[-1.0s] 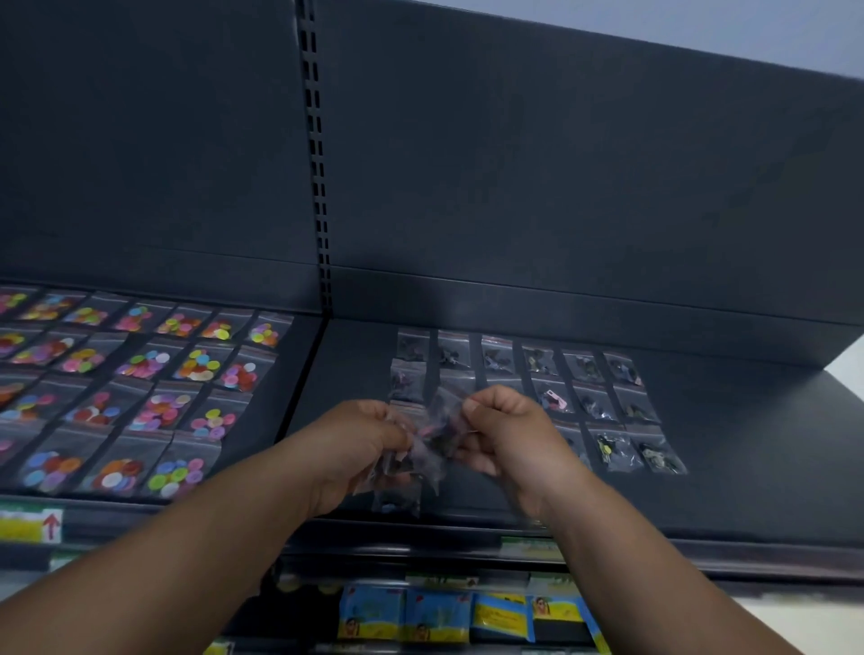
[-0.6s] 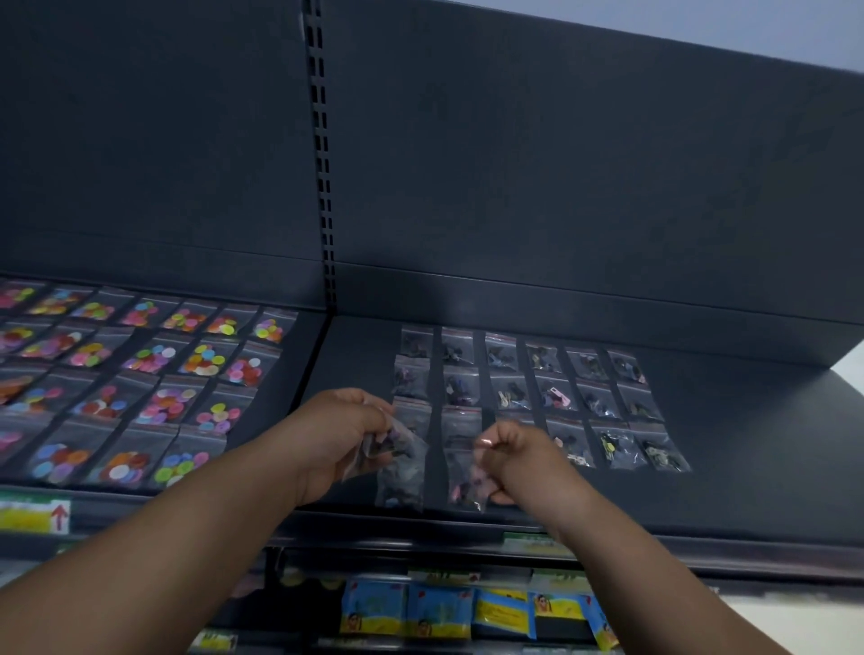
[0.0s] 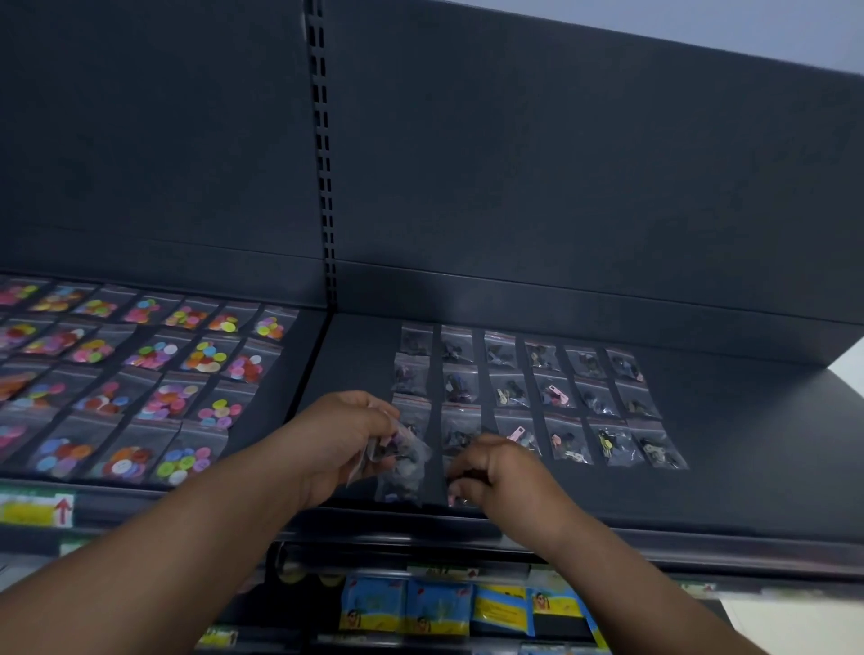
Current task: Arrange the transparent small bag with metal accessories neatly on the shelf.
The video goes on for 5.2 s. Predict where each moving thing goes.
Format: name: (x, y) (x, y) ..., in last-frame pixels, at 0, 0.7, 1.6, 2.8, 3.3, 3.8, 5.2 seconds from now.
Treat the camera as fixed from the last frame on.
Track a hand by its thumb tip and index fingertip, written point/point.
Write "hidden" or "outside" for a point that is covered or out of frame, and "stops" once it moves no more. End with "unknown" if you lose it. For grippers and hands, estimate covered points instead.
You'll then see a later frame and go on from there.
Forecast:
bunch of small clear bags with metal accessories: (400, 451) (421, 467) (487, 467) (507, 450) (588, 467) (625, 460) (587, 489)
small clear bag with metal accessories: hidden (466, 449) (525, 458) (534, 499) stops
left hand: (395, 430)/(403, 424) (463, 449)/(459, 440) (520, 475)/(513, 453) (498, 441)/(514, 416) (576, 471)/(580, 459) (629, 456)/(628, 464) (537, 472)/(544, 473)
right hand: (448, 480)/(443, 477) (476, 453)/(482, 441) (533, 438)/(528, 444) (530, 431)/(529, 442) (582, 446)/(588, 447) (620, 483)/(618, 451) (597, 490)/(583, 485)

